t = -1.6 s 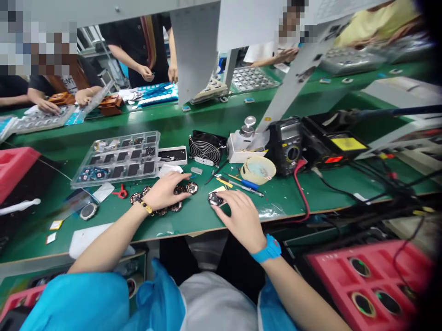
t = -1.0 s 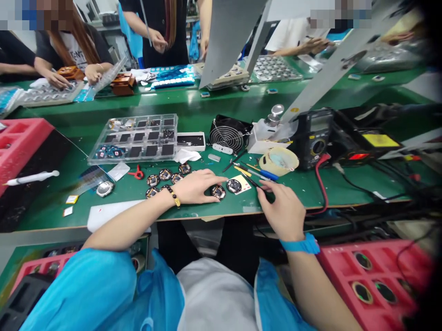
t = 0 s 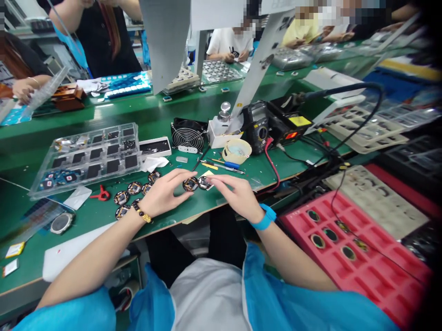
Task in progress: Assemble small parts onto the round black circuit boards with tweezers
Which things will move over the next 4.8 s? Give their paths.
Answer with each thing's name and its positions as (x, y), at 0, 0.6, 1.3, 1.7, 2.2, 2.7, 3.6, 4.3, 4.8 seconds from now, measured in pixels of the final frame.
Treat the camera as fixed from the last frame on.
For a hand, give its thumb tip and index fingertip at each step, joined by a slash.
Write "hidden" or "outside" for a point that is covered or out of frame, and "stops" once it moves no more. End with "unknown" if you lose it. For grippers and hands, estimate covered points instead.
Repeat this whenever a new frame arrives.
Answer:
round black circuit board: (191, 184) (188, 182) (182, 173) (180, 172) (182, 173) (187, 179) (190, 179) (188, 179) (185, 179)
left hand: (192, 192)/(198, 175) (189, 188)/(195, 175) (185, 181)/(185, 166) (184, 180)/(181, 163) (183, 180)/(186, 163) (184, 180)/(185, 170) (185, 183)/(188, 175) (183, 181)/(186, 174) (181, 181)/(185, 175)
right hand: (215, 182)/(207, 180) (197, 181)/(192, 178) (187, 168)/(185, 170) (190, 171)/(187, 171) (195, 166)/(193, 169) (194, 179)/(189, 177) (191, 180)/(196, 178) (194, 180)/(193, 180) (189, 187)/(186, 186)

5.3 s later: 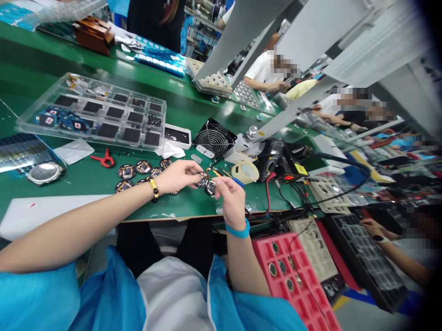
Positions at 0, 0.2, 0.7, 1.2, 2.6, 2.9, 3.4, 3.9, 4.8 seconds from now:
round black circuit board: (202, 179) (202, 179) (201, 178) (199, 169) (186, 145) (184, 142) (187, 144) (187, 142) (186, 140)
left hand: (204, 181)/(204, 177) (202, 180)/(204, 176) (199, 179)/(203, 176) (199, 169)/(201, 167) (190, 146)/(186, 142) (187, 144)/(176, 136) (192, 145)/(183, 138) (189, 143)/(184, 139) (186, 142)/(182, 137)
right hand: (216, 178)/(211, 181) (216, 178)/(211, 181) (211, 180)/(207, 183) (209, 170)/(203, 169) (191, 145)/(186, 142) (192, 140)/(186, 138) (195, 138)/(190, 140) (197, 146)/(193, 151) (197, 141)/(191, 144)

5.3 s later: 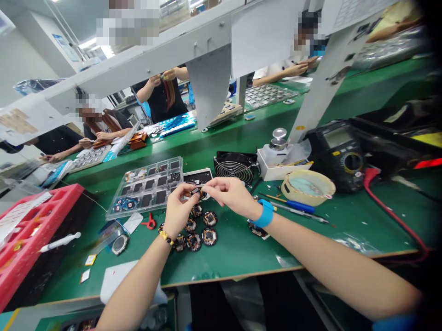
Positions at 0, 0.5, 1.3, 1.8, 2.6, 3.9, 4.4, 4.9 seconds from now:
right hand: (202, 190)/(203, 193) (207, 182)/(206, 183) (204, 191)/(198, 189) (207, 192)/(199, 190) (206, 191)/(199, 190) (208, 193)/(206, 194) unknown

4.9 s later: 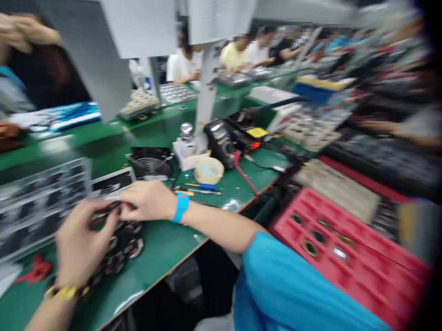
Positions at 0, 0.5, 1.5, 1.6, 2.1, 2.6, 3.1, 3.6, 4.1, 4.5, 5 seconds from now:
round black circuit board: (110, 213) (113, 210) (100, 202) (101, 203) (105, 205) (108, 209) (115, 210) (111, 208) (91, 204) (86, 202) (62, 204)
right hand: (122, 205)/(124, 205) (124, 206)/(126, 212) (113, 197)/(106, 199) (114, 198)/(107, 199) (117, 198)/(110, 198) (121, 201)/(121, 205) (125, 204)/(128, 210) (124, 205)/(129, 210) (122, 212)/(124, 218) (122, 201)/(124, 209) (113, 224)/(112, 233)

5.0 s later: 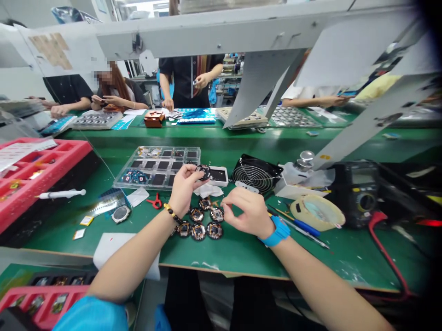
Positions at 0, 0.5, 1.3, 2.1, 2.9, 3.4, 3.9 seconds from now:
round black circuit board: (203, 172) (162, 149) (143, 151) (220, 193) (205, 174) (214, 182) (216, 186)
black tweezers: hidden hidden hidden (306, 250) (242, 192) (251, 183) (249, 184)
left hand: (205, 172)/(196, 170) (162, 150)/(160, 150) (147, 150)/(143, 149) (228, 197)/(225, 191) (211, 174)/(207, 172) (221, 182)/(215, 180) (223, 186)/(217, 182)
right hand: (226, 204)/(223, 209) (217, 185)/(216, 190) (179, 154)/(179, 155) (325, 264)/(320, 258) (230, 198)/(233, 202) (235, 184)/(231, 181) (233, 185)/(229, 182)

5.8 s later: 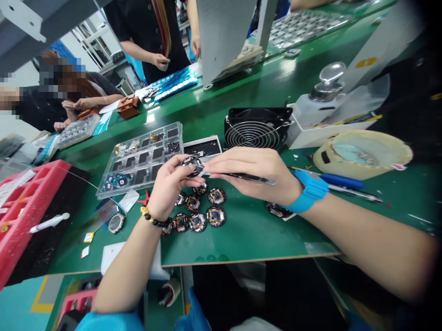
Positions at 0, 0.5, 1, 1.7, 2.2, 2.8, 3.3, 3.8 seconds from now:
round black circuit board: (193, 166) (192, 166) (192, 167) (195, 169) (194, 169) (194, 169) (195, 169) (207, 178)
black tweezers: (240, 176) (239, 168) (242, 179) (243, 166) (245, 179) (247, 184) (248, 185) (250, 155)
left hand: (199, 166)/(194, 159) (198, 166)/(194, 159) (199, 167)/(195, 160) (201, 169)/(197, 162) (199, 170)/(198, 162) (198, 169)/(196, 164) (198, 170)/(195, 163) (212, 178)/(210, 172)
right hand: (215, 176)/(205, 176) (214, 175)/(205, 172) (218, 178)/(205, 180) (216, 176)/(206, 174) (217, 179)/(208, 183) (223, 180)/(207, 185) (222, 181)/(206, 185) (227, 163)/(217, 164)

